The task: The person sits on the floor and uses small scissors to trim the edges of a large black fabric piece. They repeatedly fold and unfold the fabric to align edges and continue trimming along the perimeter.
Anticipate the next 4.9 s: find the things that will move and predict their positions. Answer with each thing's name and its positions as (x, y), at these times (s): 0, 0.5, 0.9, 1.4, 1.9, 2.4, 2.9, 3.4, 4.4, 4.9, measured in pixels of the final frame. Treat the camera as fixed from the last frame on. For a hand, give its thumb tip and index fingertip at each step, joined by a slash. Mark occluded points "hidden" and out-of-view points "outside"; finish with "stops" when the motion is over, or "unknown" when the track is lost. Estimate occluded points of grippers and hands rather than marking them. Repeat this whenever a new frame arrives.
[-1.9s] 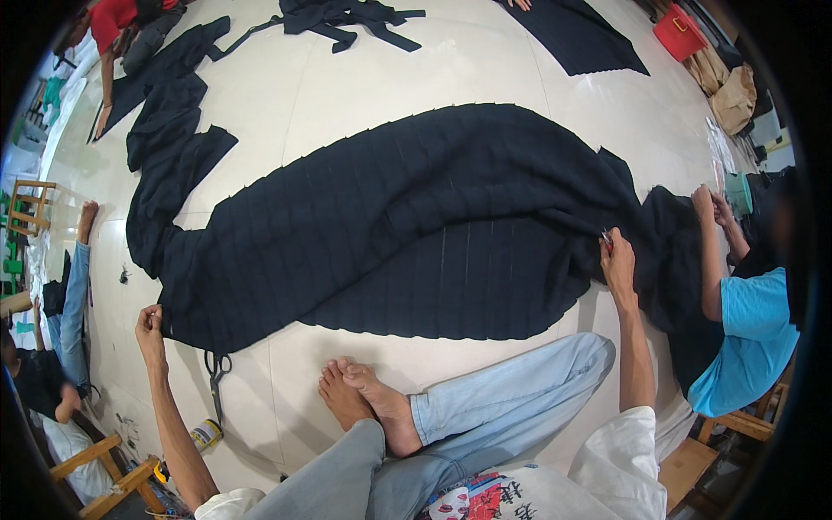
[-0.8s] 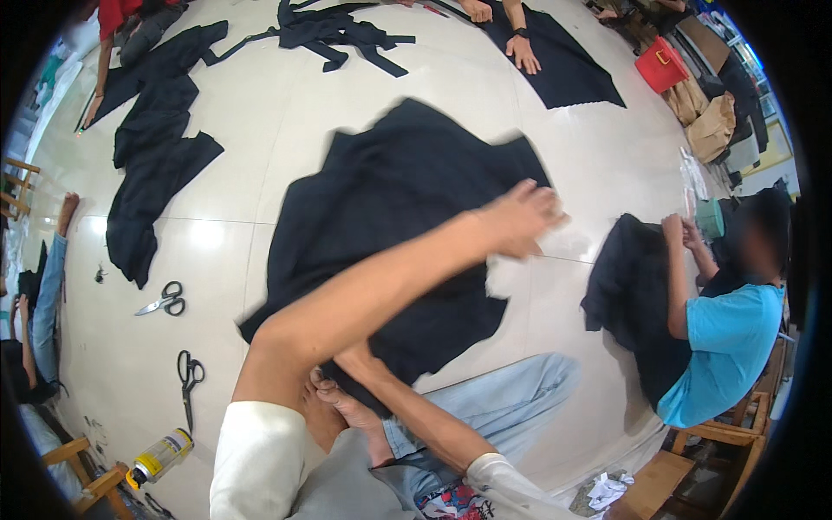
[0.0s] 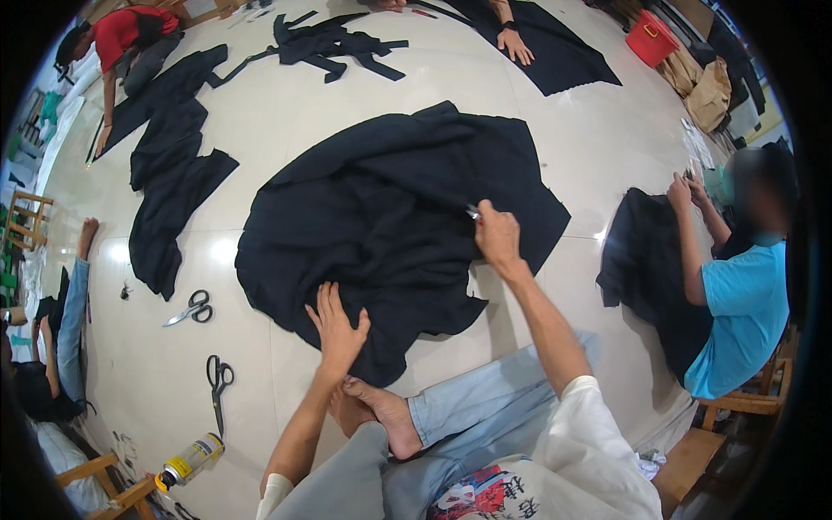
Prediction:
large black pleated fabric: (390, 234) (381, 279) (371, 295) (380, 308) (448, 286) (423, 213) (382, 246) (380, 236) (380, 224) (378, 239)
small red-handled thread snips: (473, 212) (643, 228) (556, 255) (588, 261) (440, 249) (285, 240) (471, 287) (453, 241) (405, 220) (342, 131)
left hand: (365, 314)/(337, 286) (228, 316)/(220, 303) (258, 333)/(252, 327) (207, 329)/(176, 317) (148, 433)/(120, 385) (480, 445)/(445, 441) (476, 438)/(432, 437) (318, 267)/(298, 262) (352, 259)/(332, 261) (421, 479)/(414, 443)
right hand: (483, 220)/(486, 215) (637, 228)/(644, 231) (560, 261)/(558, 239) (585, 272)/(592, 265) (671, 57)/(675, 56) (299, 256)/(299, 238) (453, 295)/(469, 296) (440, 245)/(456, 246) (383, 226)/(406, 211) (340, 147)/(350, 140)

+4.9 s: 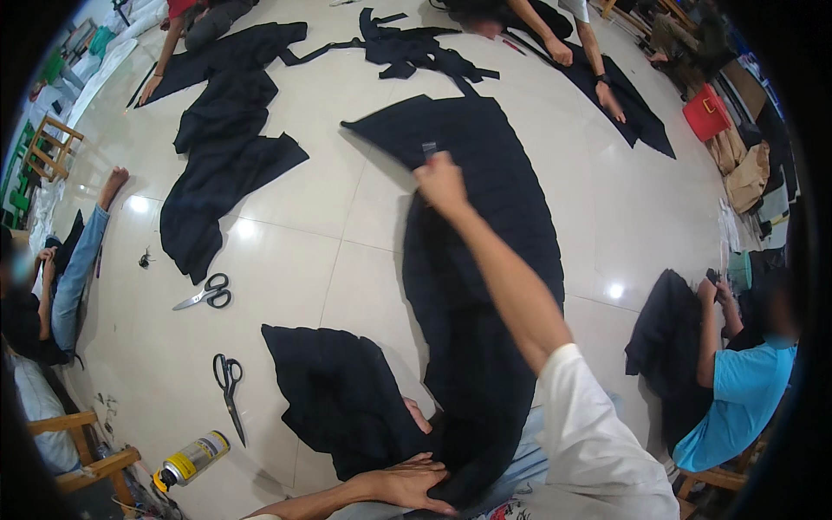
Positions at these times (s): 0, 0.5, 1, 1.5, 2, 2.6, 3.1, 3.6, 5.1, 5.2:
large black pleated fabric: (468, 286) (456, 310) (471, 213) (429, 287) (487, 301) (468, 287) (480, 296) (472, 285) (472, 334) (472, 333)
small red-handled thread snips: (430, 152) (716, 255) (721, 247) (630, 352) (617, 287) (604, 323) (630, 372) (618, 233) (618, 327) (619, 324)
left hand: (451, 512)/(442, 477) (113, 350)/(103, 333) (112, 159)/(96, 163) (218, 379)/(217, 366) (291, 302)/(274, 274) (254, 273)/(238, 251) (248, 282)/(234, 259) (279, 207)/(283, 184) (277, 263)/(271, 264) (278, 261)/(272, 263)
right hand: (425, 168)/(435, 164) (709, 243)/(707, 249) (715, 233)/(713, 238) (616, 356)/(621, 356) (603, 286)/(618, 289) (591, 316)/(605, 313) (624, 370)/(631, 367) (606, 230)/(616, 238) (617, 324)/(620, 328) (619, 322)/(623, 325)

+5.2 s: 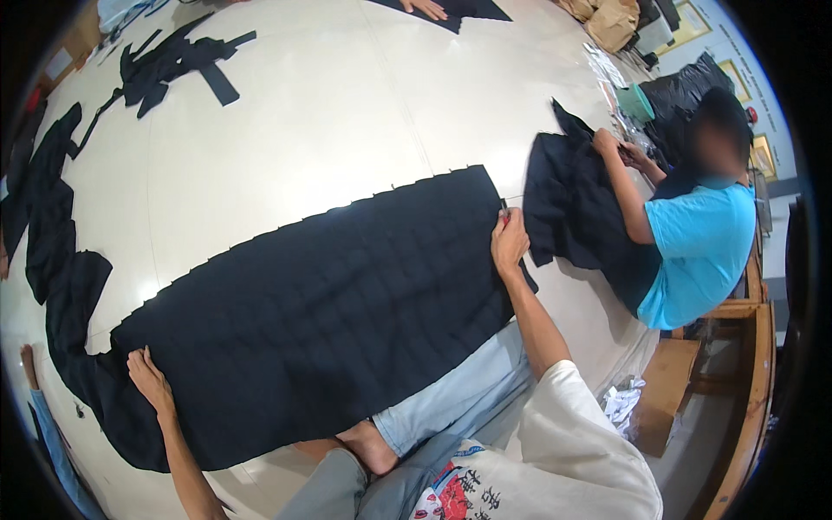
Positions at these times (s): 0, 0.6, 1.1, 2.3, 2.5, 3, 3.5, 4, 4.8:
large black pleated fabric: (325, 318) (312, 235) (308, 221) (293, 239) (314, 257) (325, 251) (242, 301) (246, 304) (266, 340)
small red-handled thread snips: (504, 214) (511, 121) (498, 95) hidden hidden hidden (441, 203) (431, 173) (219, 291)
left hand: (145, 350)/(144, 352) (120, 303)/(117, 304) (110, 267)/(107, 265) (135, 282)/(134, 286) (138, 294)/(135, 294) (144, 292)/(138, 291) (141, 374)/(128, 373) (141, 331)/(127, 332) (211, 429)/(193, 410)
right hand: (503, 212)/(510, 213) (506, 117)/(511, 118) (491, 89)/(498, 93) (481, 104)/(487, 107) (500, 114)/(506, 114) (493, 107)/(498, 105) (433, 198)/(440, 197) (427, 171)/(435, 168) (223, 293)/(204, 274)

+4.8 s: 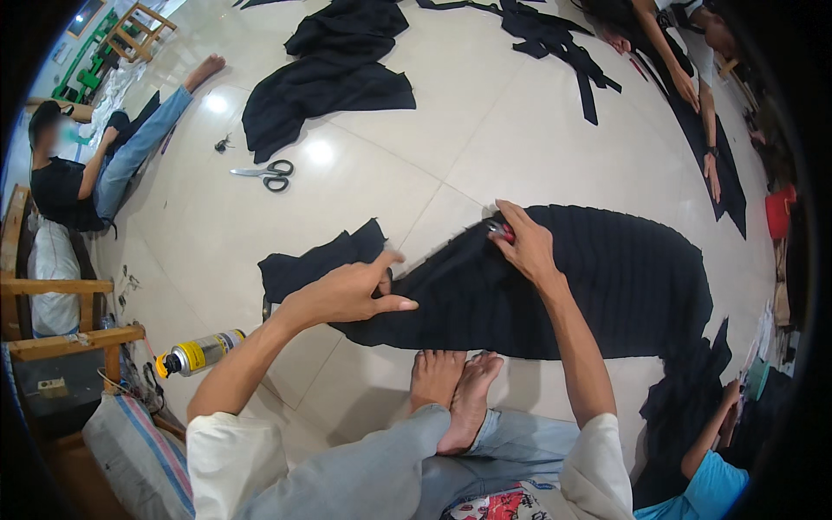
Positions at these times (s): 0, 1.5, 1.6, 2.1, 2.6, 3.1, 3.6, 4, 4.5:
large black pleated fabric: (520, 299) (519, 263) (511, 256) (517, 246) (511, 250) (500, 277) (539, 284) (537, 273) (552, 267)
small red-handled thread snips: (499, 230) (635, 222) (618, 248) (607, 297) (622, 299) (630, 302) (670, 296) (662, 293) (681, 283)
left hand: (408, 306)/(395, 274) (430, 297)/(430, 263) (450, 380)/(460, 353) (339, 191)/(343, 185) (331, 227)/(320, 228) (319, 292)/(308, 307) (317, 223)/(309, 212) (261, 216)/(263, 194) (276, 211)/(271, 202)
right hand: (501, 235)/(504, 209) (629, 218)/(636, 207) (613, 244)/(617, 238) (605, 288)/(608, 284) (623, 298)/(629, 291) (630, 297)/(634, 300) (665, 288)/(663, 298) (653, 287)/(663, 296) (676, 277)/(679, 290)

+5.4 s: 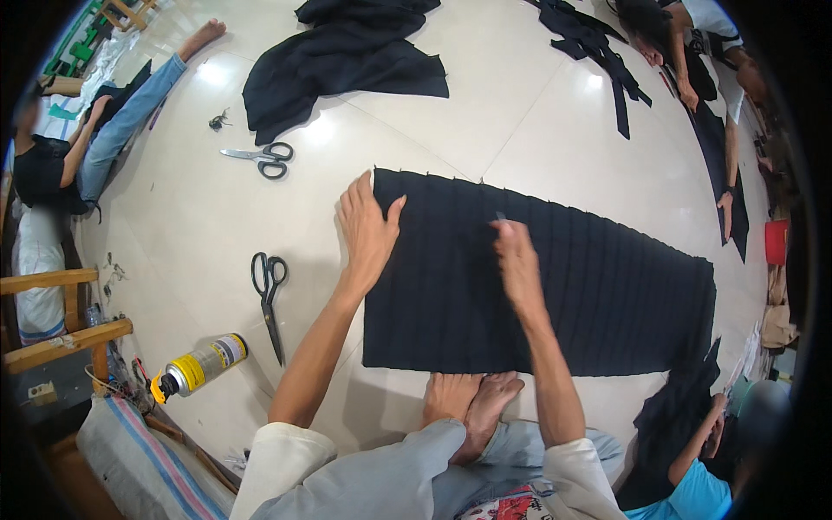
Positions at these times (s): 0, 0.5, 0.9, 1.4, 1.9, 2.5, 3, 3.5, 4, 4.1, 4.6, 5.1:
large black pleated fabric: (546, 279) (521, 279) (516, 280) (516, 281) (514, 279) (514, 279) (526, 282) (526, 284) (524, 284) (524, 285) (533, 285) (531, 287)
small red-handled thread snips: (502, 224) (425, 202) (410, 198) (408, 196) (406, 195) (413, 192) (445, 199) (432, 198) (430, 200) (426, 195) (465, 206) (456, 201)
left hand: (400, 196)/(371, 174) (394, 179)/(393, 177) (385, 178)/(386, 177) (385, 177)/(383, 175) (384, 179)/(385, 176) (385, 180)/(386, 180) (423, 181)/(416, 167) (413, 179)/(413, 178) (412, 181)/(414, 182) (411, 181)/(413, 183) (442, 184)/(434, 176) (435, 182)/(433, 177)
right hand: (506, 230)/(499, 231) (433, 191)/(409, 205) (413, 181)/(394, 197) (409, 180)/(391, 195) (408, 178)/(391, 194) (414, 177)/(398, 192) (448, 184)/(427, 197) (434, 184)/(418, 200) (426, 180)/(416, 197) (424, 180)/(415, 197) (468, 193)/(447, 206) (459, 187)/(442, 201)

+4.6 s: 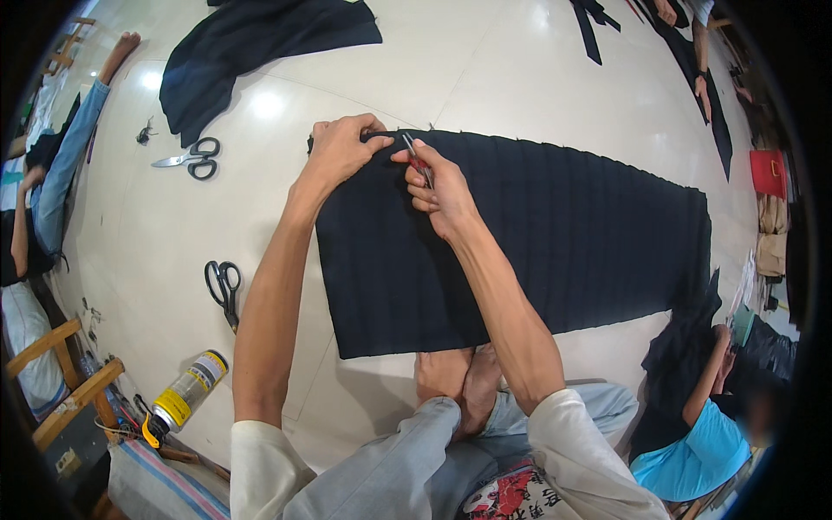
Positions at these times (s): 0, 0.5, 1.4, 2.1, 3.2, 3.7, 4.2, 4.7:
large black pleated fabric: (514, 237) (512, 239) (521, 239) (532, 239) (540, 237) (545, 236) (551, 236) (552, 239)
small red-handled thread snips: (417, 159) (407, 155) (443, 158) (437, 154) (466, 155) (465, 150) (501, 161) (507, 148)
left hand: (387, 139)/(377, 132) (379, 138)/(376, 132) (397, 141)/(388, 136) (406, 138)/(398, 132) (444, 137)/(434, 134) (440, 138)/(438, 137) (474, 138)/(459, 136) (474, 134)/(460, 135)
right hand: (418, 144)/(397, 162) (407, 138)/(390, 158) (444, 141)/(422, 161) (437, 138)/(419, 157) (468, 140)/(448, 157) (460, 133)/(449, 154) (505, 145)/(484, 162) (509, 134)/(490, 151)

